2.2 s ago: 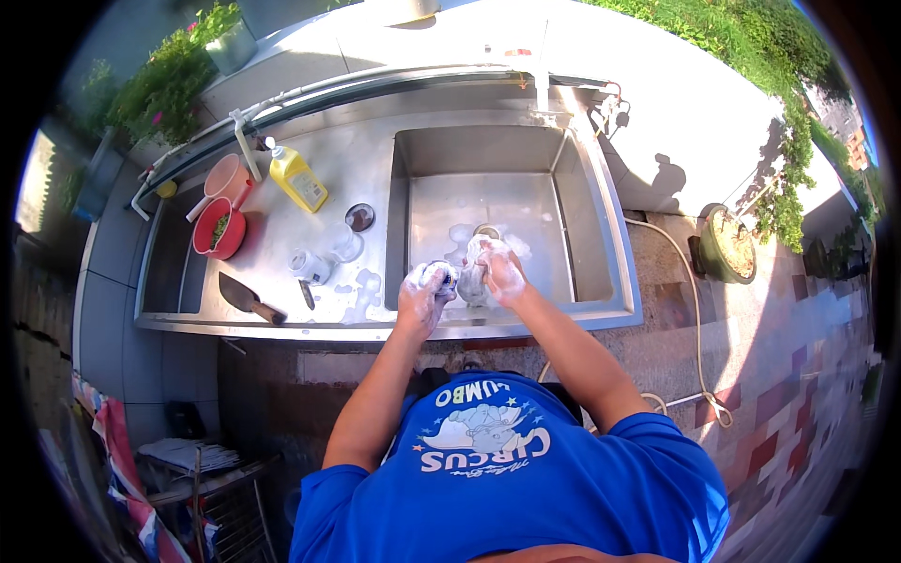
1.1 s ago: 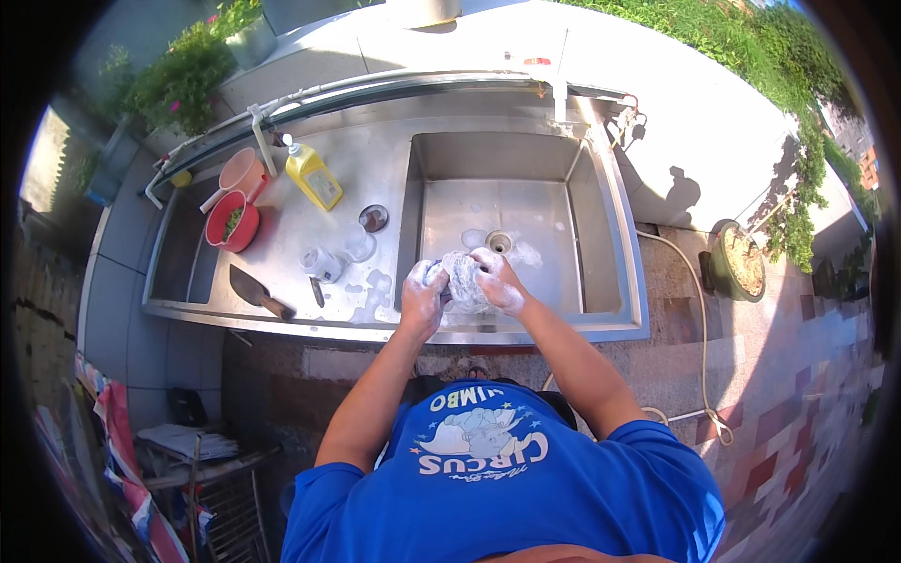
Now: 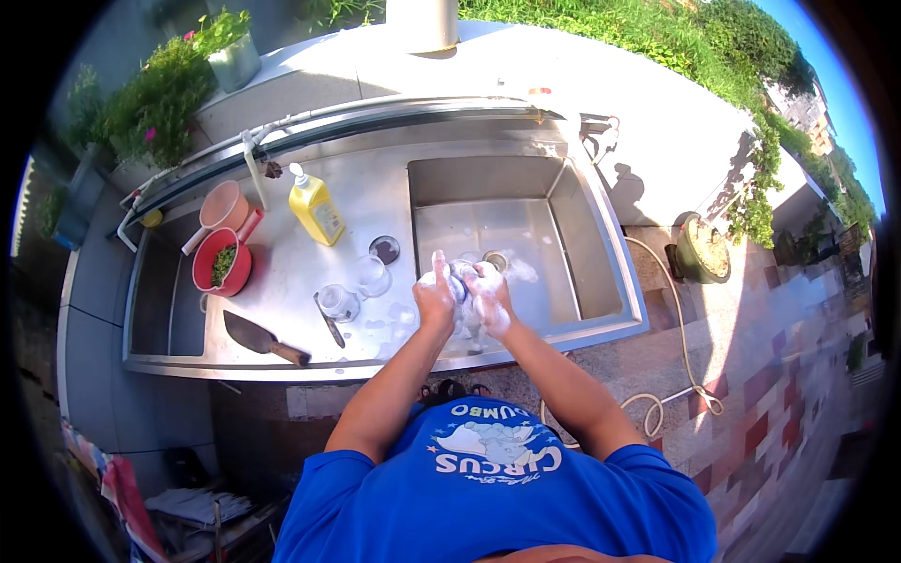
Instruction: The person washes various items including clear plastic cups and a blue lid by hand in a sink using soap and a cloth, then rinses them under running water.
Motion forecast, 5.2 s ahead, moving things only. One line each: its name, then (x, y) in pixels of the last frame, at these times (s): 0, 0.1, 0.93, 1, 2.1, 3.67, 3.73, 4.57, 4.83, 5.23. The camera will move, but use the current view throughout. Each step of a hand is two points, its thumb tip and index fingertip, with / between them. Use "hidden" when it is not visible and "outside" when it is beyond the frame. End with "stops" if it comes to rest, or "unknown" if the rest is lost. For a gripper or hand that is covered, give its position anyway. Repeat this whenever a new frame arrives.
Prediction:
soapy white cloth: (474, 293) (471, 294) (451, 299) (450, 303) (445, 304) (450, 311) (452, 309) (452, 305) (457, 298) (470, 308)
left hand: (440, 251)/(453, 276) (431, 252)/(446, 274) (425, 265)/(432, 287) (427, 266)/(432, 286) (413, 267)/(433, 282) (425, 274)/(427, 281) (425, 273)/(431, 281) (427, 269)/(440, 281) (424, 270)/(440, 285) (463, 289)/(458, 296)
right hand: (465, 271)/(459, 270) (462, 275)/(459, 271) (444, 283)/(442, 282) (441, 282)/(440, 280) (440, 289)/(441, 284) (449, 287)/(447, 283) (451, 288)/(450, 283) (452, 291)/(450, 283) (455, 288)/(455, 282) (464, 292)/(459, 286)

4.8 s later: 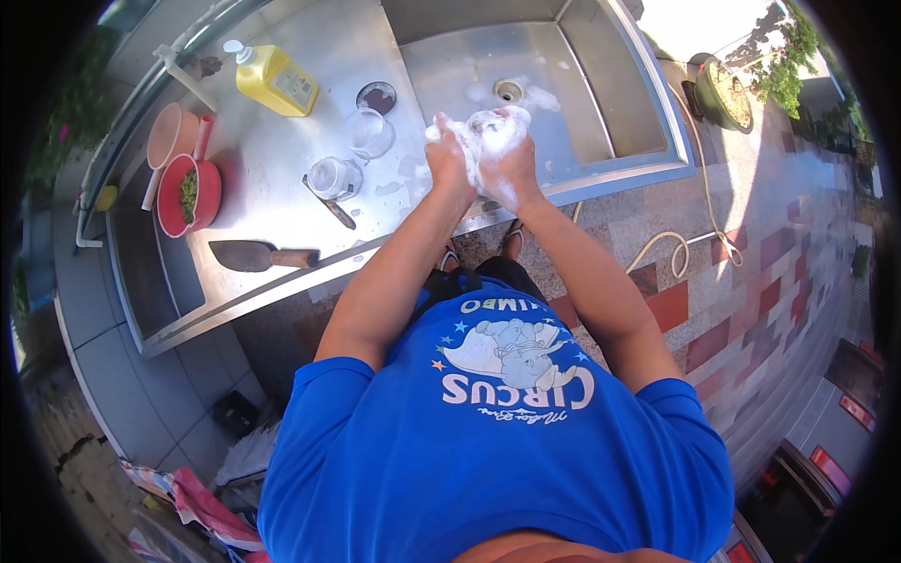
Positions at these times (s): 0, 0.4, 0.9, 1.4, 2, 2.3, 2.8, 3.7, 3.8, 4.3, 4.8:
round blue lid: hidden hidden hidden (485, 150) (484, 135) (482, 134) (484, 136) (513, 154) stops
soapy white cloth: (493, 141) (508, 151) (496, 141) (522, 134) (516, 134) (502, 156) (508, 128) (539, 140) (540, 135) (526, 129) (548, 145)
left hand: (440, 112)/(464, 127) (499, 129)/(491, 138) (444, 119)/(463, 128) (457, 121)/(474, 136) (465, 121)/(483, 122) (463, 126)/(486, 123) (468, 124)/(483, 126) (483, 153)/(502, 143) (479, 155)/(498, 144) (488, 149)/(496, 142) (478, 148)/(492, 140)
right hand: (488, 128)/(488, 121) (497, 131)/(489, 124) (484, 136)/(482, 126) (507, 121)/(499, 117) (497, 126)/(500, 122) (487, 158)/(487, 145) (489, 131)/(493, 124) (526, 142)/(520, 126) (530, 140)/(520, 130) (514, 135)/(511, 130) (535, 133)/(520, 136)

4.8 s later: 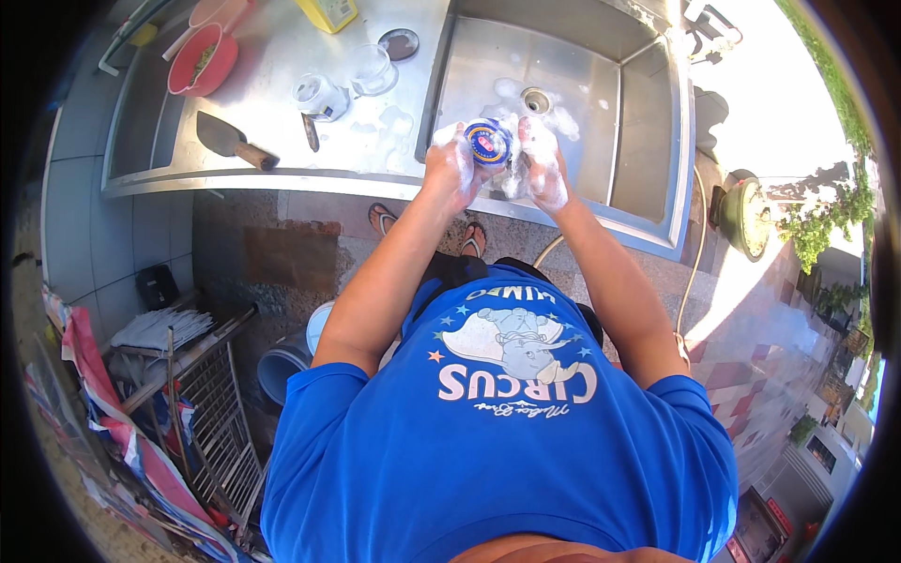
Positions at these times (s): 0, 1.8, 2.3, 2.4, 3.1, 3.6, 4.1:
round blue lid: (487, 142) (489, 138) (489, 167) (489, 173) (477, 127) (479, 124) hidden
soapy white cloth: (527, 149) (507, 165) (502, 155) (504, 150) (495, 156) (496, 156) (489, 172)
left hand: (459, 125)/(479, 125) (476, 123)/(490, 129) (478, 126)/(498, 125) (476, 125)/(495, 126) (465, 109)/(477, 113) stops
right hand: (516, 130)/(503, 130) (499, 180)/(498, 171) (506, 170)/(491, 162) (512, 167)/(498, 159) (501, 166)/(498, 166) (509, 172)/(504, 166) (502, 146)/(482, 130)

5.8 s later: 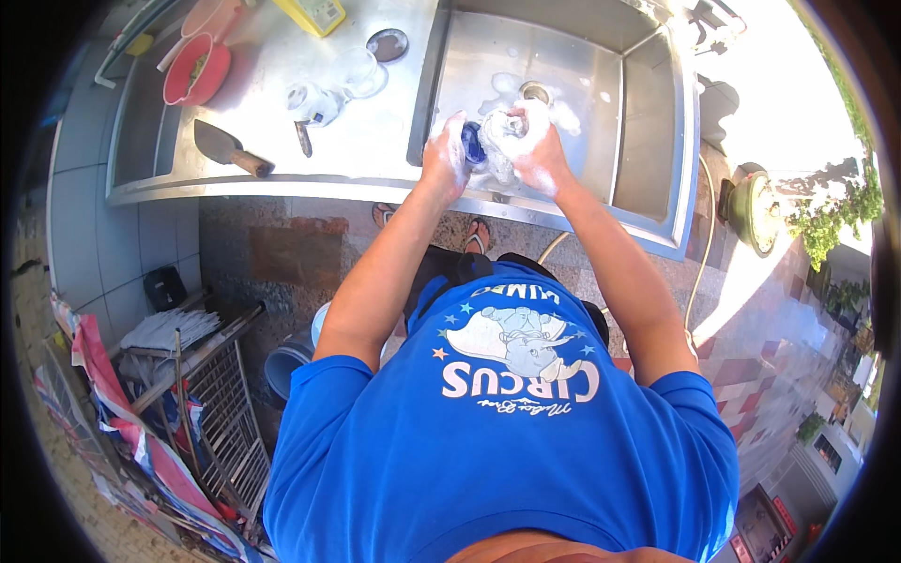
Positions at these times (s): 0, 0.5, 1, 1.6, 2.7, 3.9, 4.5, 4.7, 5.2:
round blue lid: (473, 142) (476, 127) (472, 124) hidden (476, 126) (474, 130) (474, 139) (472, 137) (468, 134)
soapy white cloth: (501, 142) (495, 149) (494, 137) (492, 139) (495, 147) (493, 159) (498, 148) (493, 153) (490, 157)
left hand: (460, 114)/(471, 116) (458, 108)/(464, 119) (455, 103)/(477, 105) (457, 104)/(477, 113) (467, 110)/(473, 103) (464, 107)/(478, 120) (466, 113)/(477, 116) (478, 125)/(491, 127) (465, 119)/(474, 124)
right hand: (493, 139)/(501, 118) (489, 161)/(479, 144) (490, 130)/(489, 114) (484, 156)/(476, 139) (513, 145)/(500, 109) (491, 177)/(482, 157) (507, 166)/(506, 165) (521, 172)/(531, 171) (491, 169)/(482, 160)

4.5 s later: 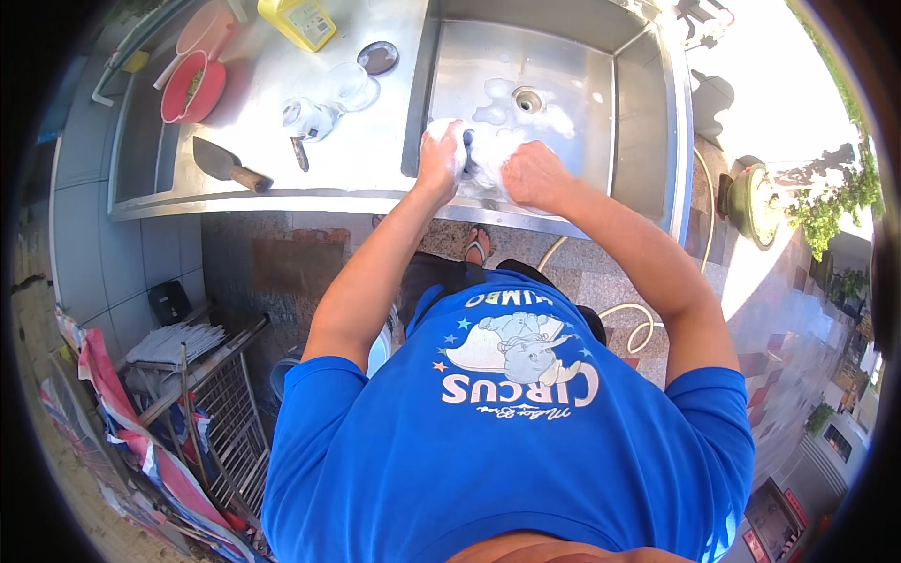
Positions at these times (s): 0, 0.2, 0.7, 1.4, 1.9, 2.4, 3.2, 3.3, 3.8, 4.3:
round blue lid: (467, 146) (466, 145) (461, 142) (472, 156) (464, 148) (455, 140) (462, 161) (452, 165) (499, 159) (500, 139)
soapy white cloth: (491, 155) (486, 160) (483, 164) (496, 154) (474, 161) (531, 144) (522, 152) (533, 152) (525, 105) hidden
left hand: (458, 121)/(470, 124) (470, 132)/(483, 135) (458, 127)/(468, 131) (467, 130)/(478, 132) (461, 128)/(471, 130) (438, 113)/(472, 120) (451, 131)/(473, 142) (443, 133)/(464, 143) (511, 137)/(516, 137) (508, 116)/(511, 119)
right hand: (500, 172)/(500, 172) (515, 178)/(525, 176) (485, 176)/(475, 168) (510, 178)/(515, 177) (484, 177)/(483, 171) (546, 150)/(531, 118) (523, 162)/(516, 150) (537, 144)/(530, 130) (549, 98)/(534, 81) (616, 95)/(619, 94)

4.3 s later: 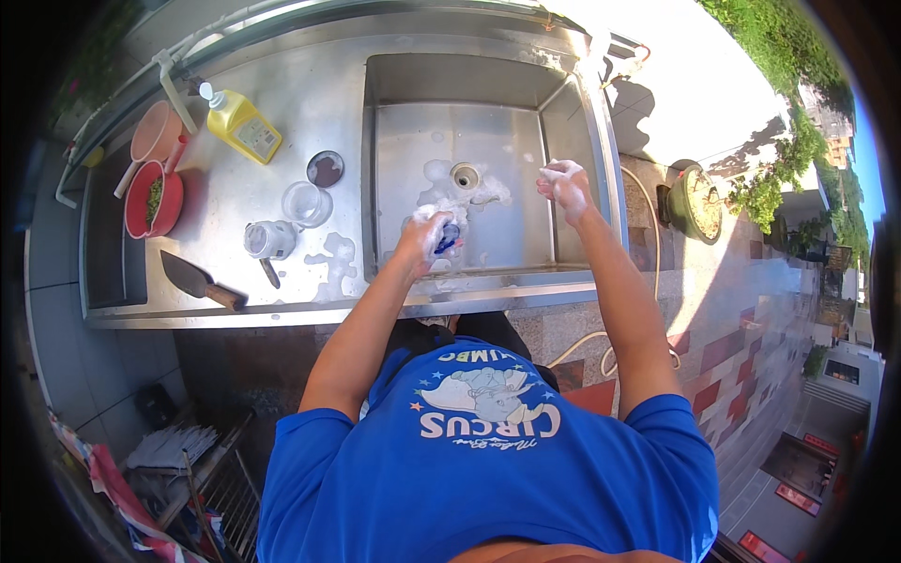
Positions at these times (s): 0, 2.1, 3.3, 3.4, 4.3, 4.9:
round blue lid: (446, 236) hidden (476, 241) (474, 243) (455, 246) (466, 244)
soapy white cloth: hidden (536, 173) hidden hidden (555, 63) (563, 35)
left hand: (451, 213)/(453, 215) (569, 191)/(568, 191) (475, 226)/(477, 231) (467, 229)/(470, 233) (449, 228)/(458, 236) (461, 231)/(468, 239)
right hand: (544, 168)/(547, 164) (577, 151)/(545, 152) (565, 25)/(569, 28) (557, 23)/(563, 28) (572, 49)/(572, 54) outside

